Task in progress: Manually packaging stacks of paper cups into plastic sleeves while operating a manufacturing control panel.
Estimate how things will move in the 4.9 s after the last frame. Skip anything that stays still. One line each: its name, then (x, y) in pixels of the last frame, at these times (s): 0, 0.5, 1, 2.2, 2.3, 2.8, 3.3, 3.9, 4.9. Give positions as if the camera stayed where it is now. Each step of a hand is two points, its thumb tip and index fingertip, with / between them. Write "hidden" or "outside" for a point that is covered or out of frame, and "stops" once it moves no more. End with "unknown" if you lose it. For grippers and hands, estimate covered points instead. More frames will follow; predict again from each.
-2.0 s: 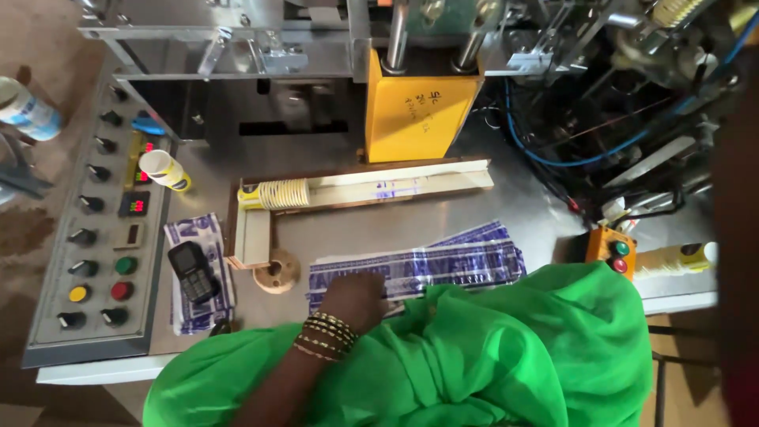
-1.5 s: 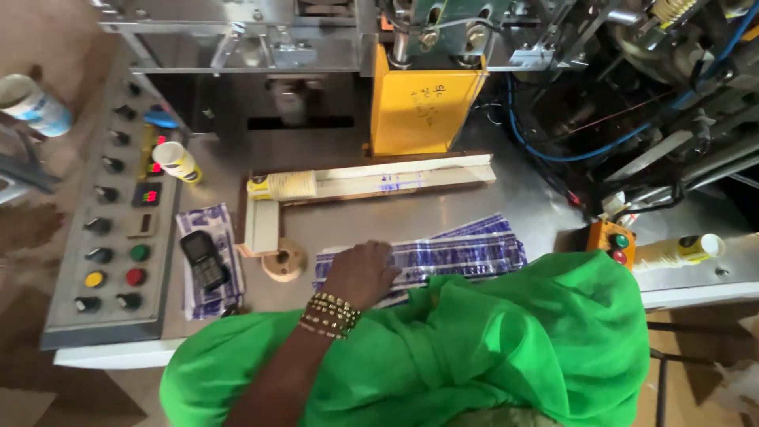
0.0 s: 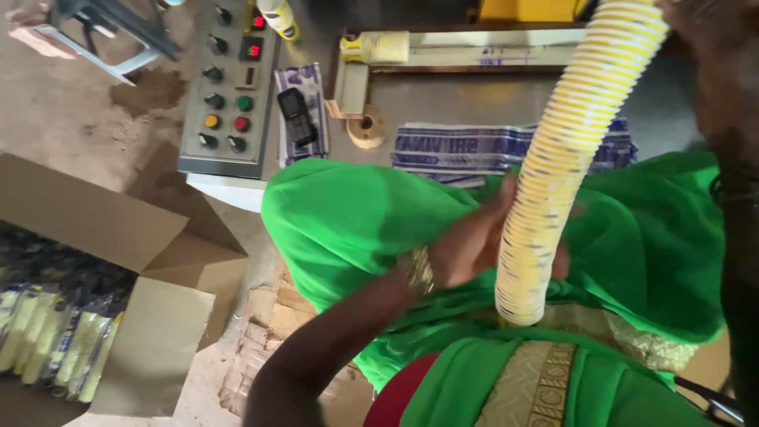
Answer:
long stack of yellow paper cups: (569, 142) (625, 110) (612, 39) (499, 41) (502, 41) (525, 42) stops
left hand: (505, 182)/(567, 213) (496, 237)/(478, 192) (478, 79)/(498, 38) (411, 154)/(409, 147) (409, 151)/(407, 146) (399, 144)/(397, 141) (403, 140)/(399, 130) (407, 127)/(408, 126) (435, 64)/(419, 89)

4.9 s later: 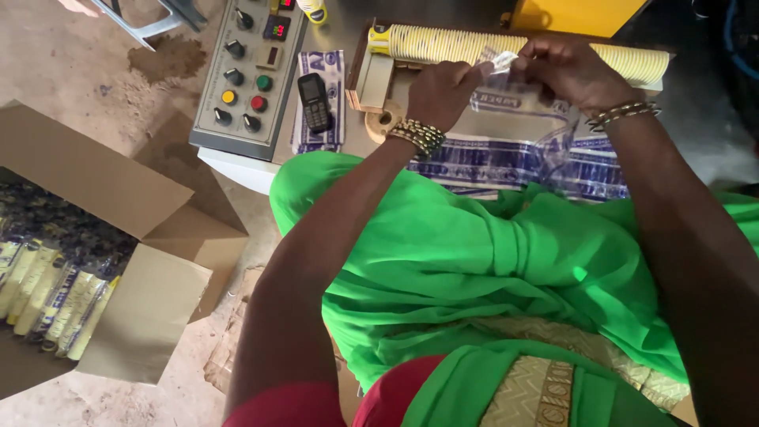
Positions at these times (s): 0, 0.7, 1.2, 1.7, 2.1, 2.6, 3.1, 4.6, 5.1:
stack of yellow paper cups: (441, 45) (441, 45) (441, 45) (441, 45) (441, 45) (441, 45) (441, 45) (429, 57) (424, 39)
long stack of yellow paper cups: (605, 62) (605, 62) (605, 62) (605, 62) (605, 62) (605, 62) (605, 62) (625, 71) (631, 59)
clear plastic sleeve with blue print: (522, 107) (548, 76) (557, 104) (541, 123) (539, 122) (500, 122) (514, 91) (449, 99) (427, 119)
left hand: (486, 69)/(464, 92) (478, 54)/(469, 74) (486, 70)/(484, 74) (509, 99)/(483, 104) (513, 96)/(480, 103) (491, 81)/(483, 73) (505, 101)/(501, 78) (404, 51)/(402, 45) (386, 81)/(381, 75)
right hand: (521, 67)/(517, 71) (617, 87)/(621, 83) unknown

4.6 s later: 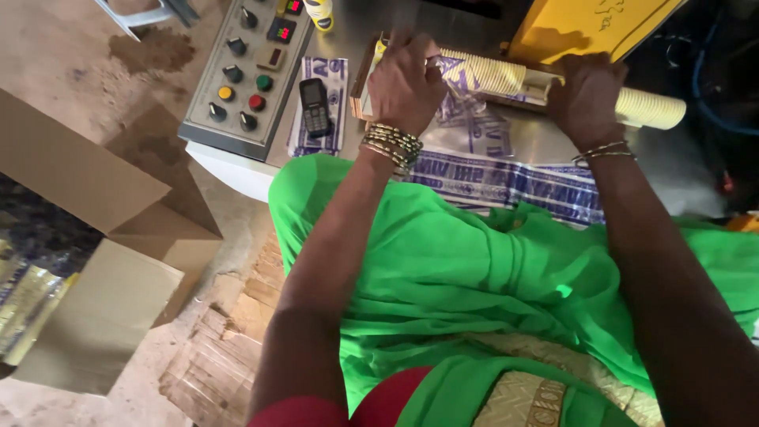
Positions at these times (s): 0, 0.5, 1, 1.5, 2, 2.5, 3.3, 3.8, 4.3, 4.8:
stack of yellow paper cups: (460, 69) (437, 55) (504, 125) (573, 269) (585, 257) (520, 261) (536, 156) (600, 200) (587, 75) (537, 231)
clear plastic sleeve with blue print: (468, 113) (438, 131) (457, 65) (546, 157) (580, 133) (511, 238) (547, 156) (605, 199) (616, 80) (542, 195)
left hand: (429, 62)/(429, 56) (401, 90)/(396, 85) (431, 31)/(433, 18) (565, 126)/(564, 118) (558, 132)/(588, 101) (514, 355)/(567, 332) (627, 228)/(671, 190) (602, 262)/(650, 168) (606, 121)/(626, 65) (540, 110)/(555, 85)
right hand: (553, 85)/(557, 69) (456, 88)/(480, 43) (510, 160)/(514, 137) (603, 166)/(580, 152) (598, 160)/(592, 152) (569, 324)/(558, 295) (569, 267)/(595, 226) (585, 156)/(586, 155) (682, 118)/(654, 138) (600, 96)/(570, 81)

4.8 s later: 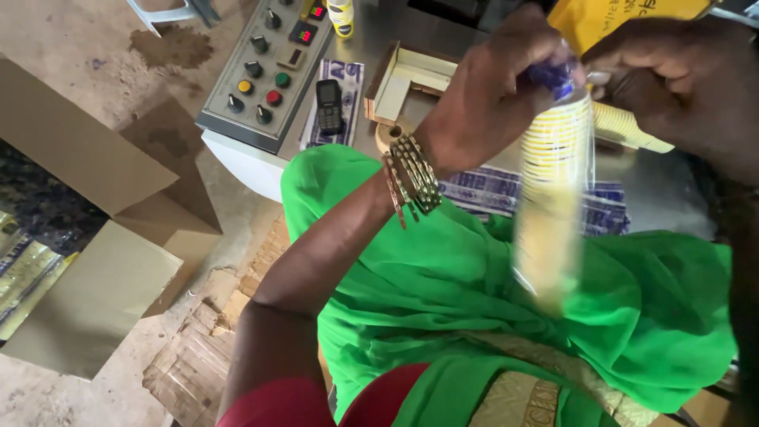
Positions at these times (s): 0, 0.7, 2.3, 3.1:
stack of yellow paper cups: (554, 184) (576, 99) (673, 192) hidden
clear plastic sleeve with blue print: (554, 172) (579, 89) (673, 192) hidden
left hand: (558, 93)/(573, 68) (585, 100)/(588, 79) (598, 258)/(617, 163) (139, 109)/(177, 73)
right hand: (611, 84)/(585, 69) (608, 104)/(629, 104) unknown

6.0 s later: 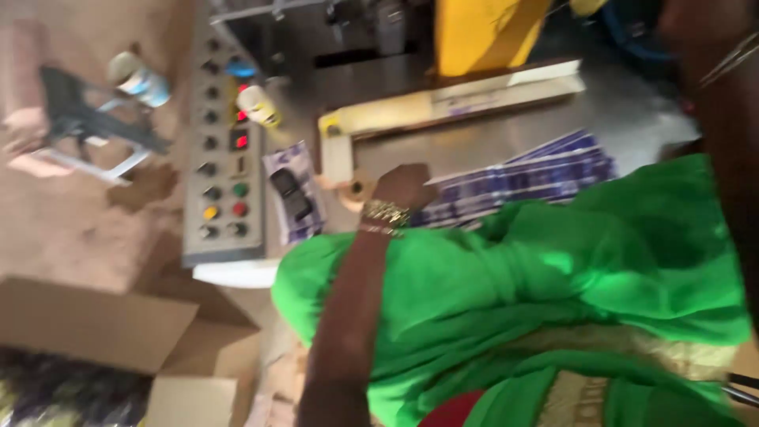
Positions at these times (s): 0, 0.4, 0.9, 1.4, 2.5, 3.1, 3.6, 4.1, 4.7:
stack of yellow paper cups: hidden (490, 88) (484, 94) (490, 85) (499, 102) (487, 98) (498, 93) (492, 96) (499, 96)
left hand: (437, 190)/(425, 180) (436, 188)/(422, 181) (431, 187)/(417, 180) (426, 189)/(413, 183) (413, 193)/(403, 186) stops
right hand: (574, 12)/outside (473, 83)/(479, 85) (544, 71)/(545, 81) (464, 95)/(467, 75) (456, 116)/(454, 89) (483, 108)/(494, 71) (553, 91)/(538, 82) (476, 105)/(482, 83) (467, 114)/(466, 83)

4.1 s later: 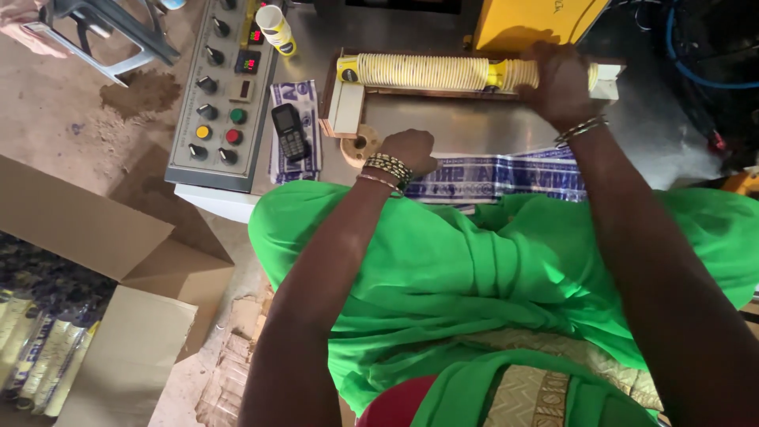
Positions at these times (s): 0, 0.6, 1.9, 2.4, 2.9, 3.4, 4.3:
stack of yellow paper cups: (546, 77) (552, 79) (590, 82) (602, 82) (625, 87) stops
single yellow paper cup: hidden hidden (516, 79) (519, 78) (512, 65) (454, 84) (484, 73)
left hand: (437, 165)/(425, 154) (433, 165)/(424, 156) (436, 165)/(427, 156) (437, 166)/(427, 157) (476, 123)/(464, 88) (419, 66)/(455, 77) (458, 86)/(471, 52)
right hand: (523, 87)/(536, 64) (511, 95)/(519, 60) (558, 91)/(561, 57) (546, 71)/(546, 69) (543, 55)/(543, 39) (473, 109)/(472, 50) (473, 107)/(476, 41)

